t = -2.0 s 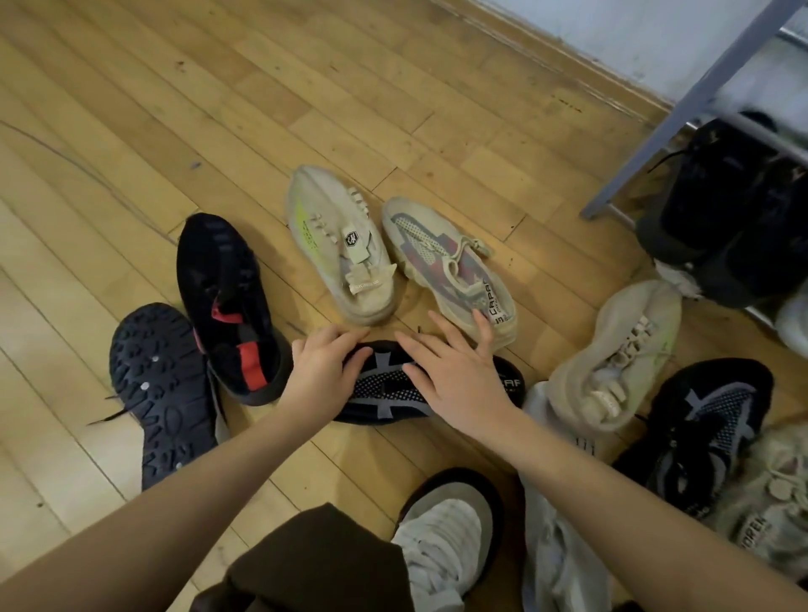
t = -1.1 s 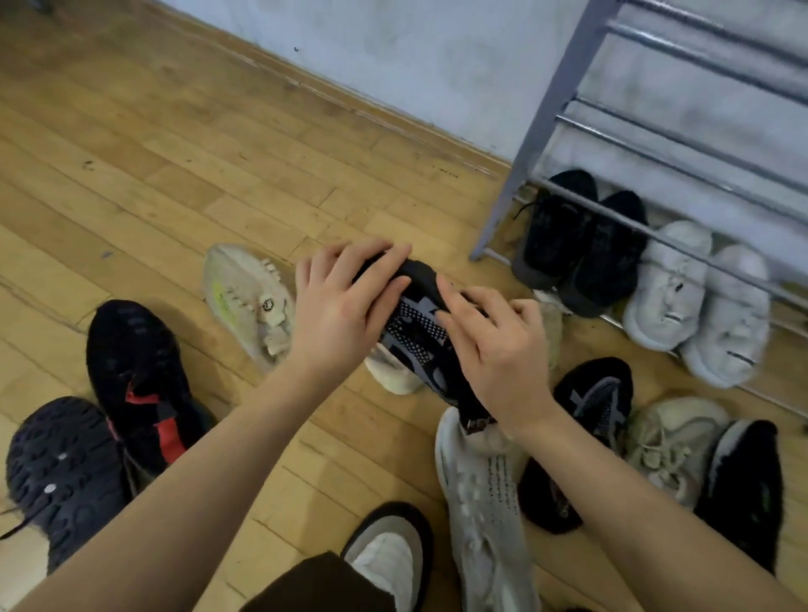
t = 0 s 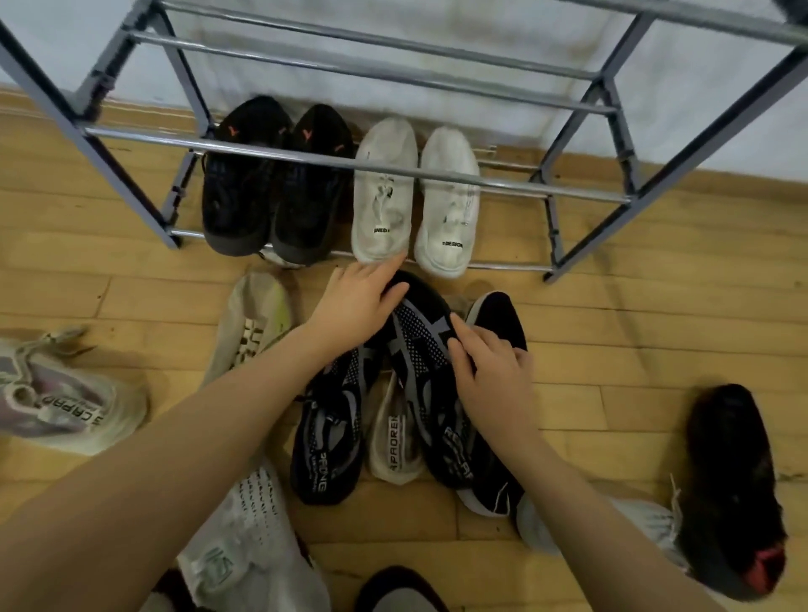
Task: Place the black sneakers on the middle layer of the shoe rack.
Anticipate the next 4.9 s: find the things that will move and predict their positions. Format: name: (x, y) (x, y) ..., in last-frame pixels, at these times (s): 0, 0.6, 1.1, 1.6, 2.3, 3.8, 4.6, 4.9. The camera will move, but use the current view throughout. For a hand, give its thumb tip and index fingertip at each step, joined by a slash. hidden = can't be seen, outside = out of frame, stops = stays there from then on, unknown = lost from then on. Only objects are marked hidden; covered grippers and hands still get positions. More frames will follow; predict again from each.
black sneaker with gray stripes: (429, 376) (422, 367) (418, 372) (450, 371) (496, 379) (282, 34) (285, 50) (284, 48)
black sneaker with gray stripes: (333, 423) (339, 387) (340, 378) (346, 359) (400, 367) (176, 46) (192, 45) (191, 46)
left hand: (402, 282)/(403, 250) (377, 413)/(377, 368) (361, 483)/(364, 406) (355, 445)/(363, 400) (411, 453)/(418, 399) (206, 132)/(197, 65) (213, 126)/(209, 68) (211, 133)/(211, 76)
right hand: (453, 339)/(452, 314) (414, 450)/(417, 387) (401, 445)/(403, 399) (421, 439)/(429, 397) (458, 453)/(475, 400) (243, 113)/(250, 48) (244, 124)/(246, 82) (242, 123)/(243, 76)

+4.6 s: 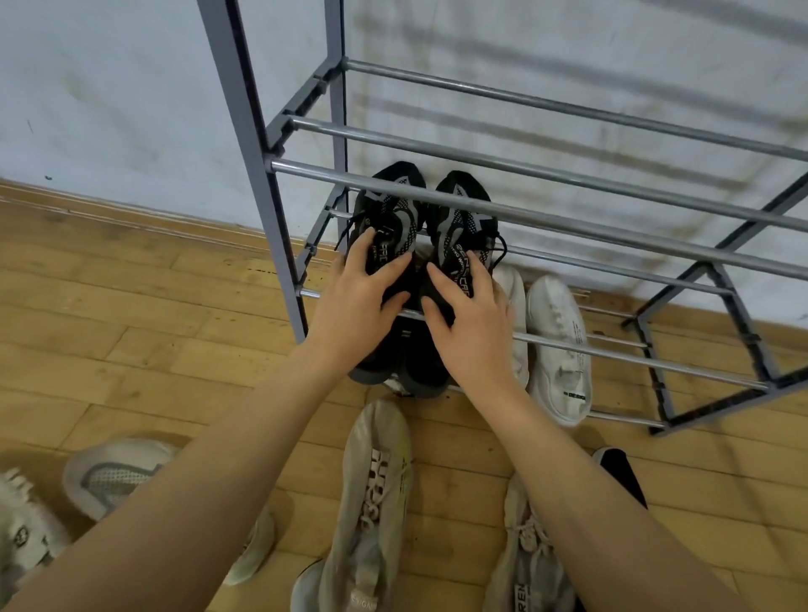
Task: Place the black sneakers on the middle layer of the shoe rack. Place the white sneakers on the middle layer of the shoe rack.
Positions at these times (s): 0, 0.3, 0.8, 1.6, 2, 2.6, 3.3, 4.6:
white knit sneaker: (309, 593) (309, 593) (309, 593) (309, 593) outside outside outside (462, 541)
left hand: (398, 296)/(405, 255) (396, 302)/(405, 261) (330, 362)/(314, 313) (305, 602)/(304, 566) (294, 583)/(306, 556) (188, 536)/(193, 507) (396, 479)/(402, 441) (544, 504)/(525, 455)
right hand: (425, 299)/(429, 265) (424, 298)/(429, 262) (402, 350)/(404, 308) (328, 563)/(337, 540) (340, 550)/(332, 521) (238, 506)/(221, 481) (449, 472)/(438, 432) (592, 514)/(581, 483)

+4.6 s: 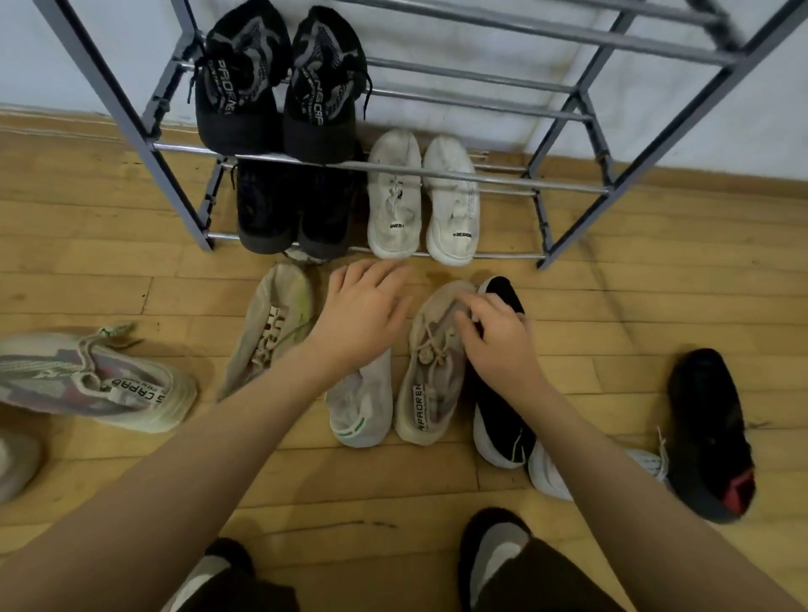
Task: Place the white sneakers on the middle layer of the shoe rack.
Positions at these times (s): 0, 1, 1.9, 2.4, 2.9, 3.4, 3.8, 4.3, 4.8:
white knit sneaker: (360, 379) (360, 379) (360, 379) (360, 379) (360, 379) (353, 348) (358, 349) (359, 348) (450, 324)
white knit sneaker: (606, 473) (649, 486) (649, 426) (466, 368) (259, 312) (270, 321) (255, 335) (257, 339) (342, 315)
left hand: (410, 298)/(405, 275) (574, 510)/(600, 434) (591, 434)/(617, 377) (423, 381)/(431, 347) (251, 353)/(237, 307) (268, 399)/(282, 341) (277, 410)/(277, 365) (276, 423)/(281, 370) (355, 397)/(355, 349)
right hand: (460, 309)/(457, 293) (594, 503)/(606, 433) (587, 435)/(603, 378) (439, 386)/(438, 322) (305, 327)/(304, 283) (306, 408)/(330, 343) (341, 406)/(339, 380) (336, 430)/(332, 375) (410, 400)/(422, 346)

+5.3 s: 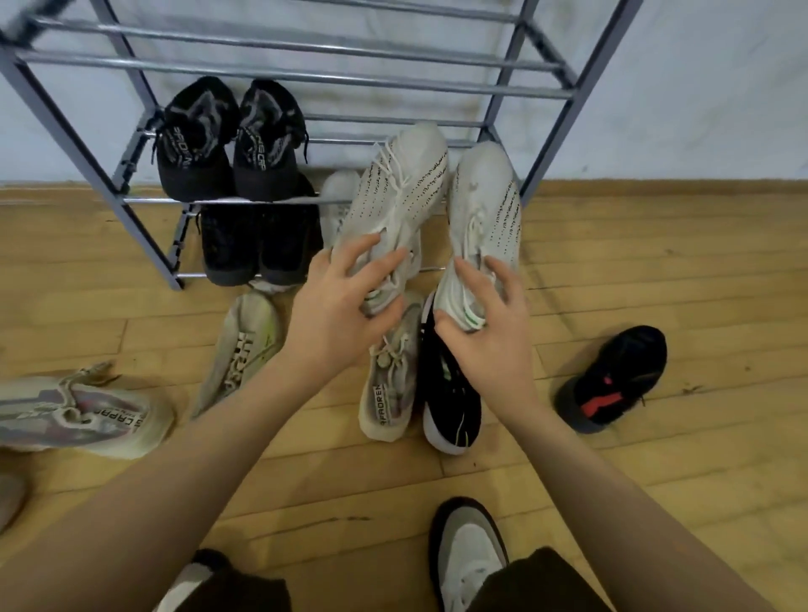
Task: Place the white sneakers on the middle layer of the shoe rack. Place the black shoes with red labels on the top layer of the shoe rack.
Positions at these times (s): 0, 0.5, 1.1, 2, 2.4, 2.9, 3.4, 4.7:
white knit sneaker: (482, 235) (433, 141) (415, 160) (395, 145) (396, 156) stops
white knit sneaker: (391, 215) (350, 139) (346, 158) (338, 143) stops
black shoe with red label: (612, 377) (612, 377) (612, 377) (612, 377) (612, 377) (612, 377) (603, 383) (454, 305)
left hand: (401, 296)/(400, 252) (373, 195)/(363, 161) (364, 211)/(365, 163) (359, 195)/(354, 155) (349, 207)/(335, 160) (436, 293)/(433, 270) (575, 350)/(573, 337) (447, 315)/(444, 275)
right hand: (439, 313)/(454, 262) (406, 202)/(412, 151) (394, 204)/(412, 149) (384, 192)/(386, 149) (389, 202)/(397, 157) (479, 311)/(485, 283) (613, 374)/(633, 360) (475, 308)/(487, 274)

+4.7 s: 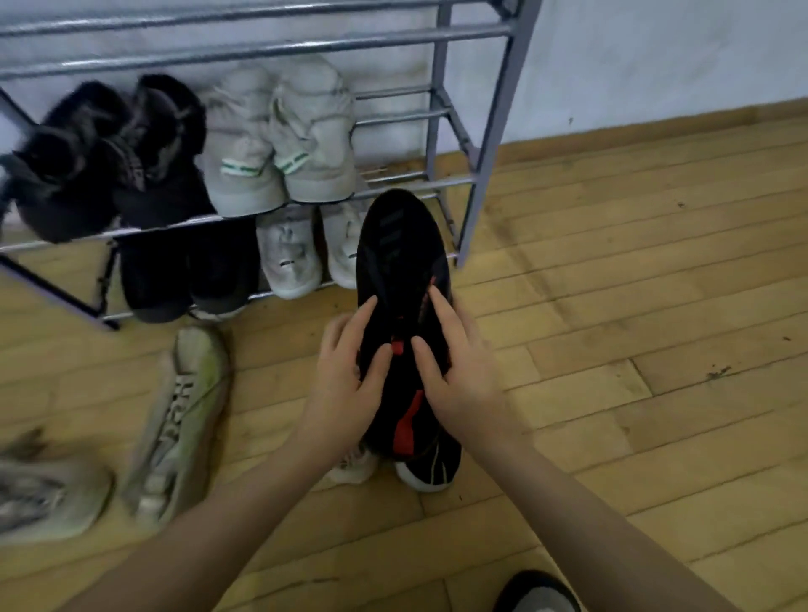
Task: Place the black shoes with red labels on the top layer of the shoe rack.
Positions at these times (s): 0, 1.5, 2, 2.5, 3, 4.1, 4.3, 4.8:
black shoe with red label: (403, 322) (201, 400) (201, 400) (201, 400) (201, 400) (201, 400) (201, 400) (220, 404)
black shoe with red label: hidden outside outside outside outside (145, 426) (168, 432) (149, 430)
left hand: (385, 342)/(375, 291) outside outside outside outside (87, 395)/(74, 356) (109, 388)/(103, 359) (200, 487)/(195, 425)
right hand: (416, 331)/(431, 282) (34, 394)/(39, 382) outside outside outside (137, 395)/(135, 354) (168, 391)/(169, 363) (236, 471)/(237, 429)

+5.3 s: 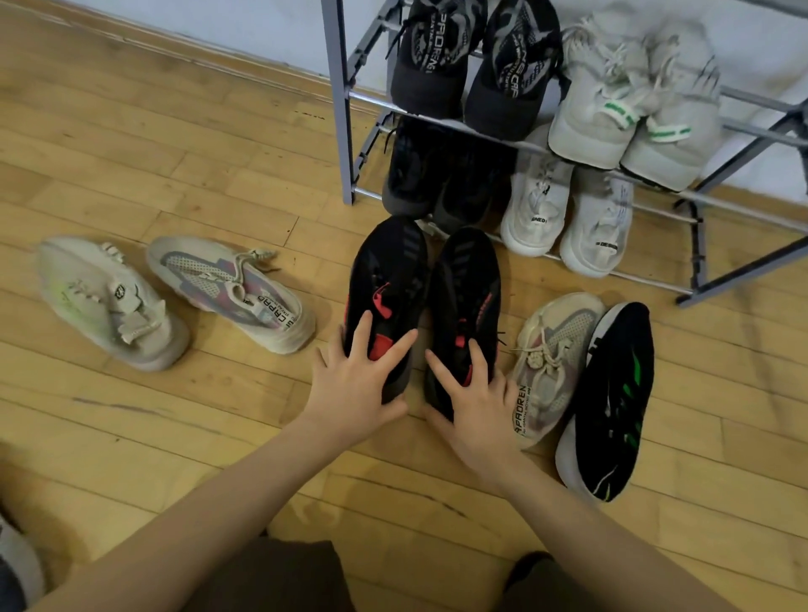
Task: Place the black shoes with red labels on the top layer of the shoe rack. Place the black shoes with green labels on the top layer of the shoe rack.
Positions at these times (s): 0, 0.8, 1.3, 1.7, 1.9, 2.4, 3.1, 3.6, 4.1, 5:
black shoe with red label: (462, 322) (451, 287) (356, 137) outside outside outside outside outside outside hidden
black shoe with red label: (385, 307) (320, 273) (177, 144) outside outside outside outside outside outside hidden
left hand: (406, 401)/(410, 328) (365, 365)/(361, 295) (296, 302)/(274, 195) (400, 187)/outside (502, 70)/outside outside outside outside outside outside
right hand: (422, 407)/(434, 349) (414, 377)/(423, 318) (358, 292)/(368, 198) (483, 181)/(527, 23) (602, 48)/outside outside outside outside outside outside

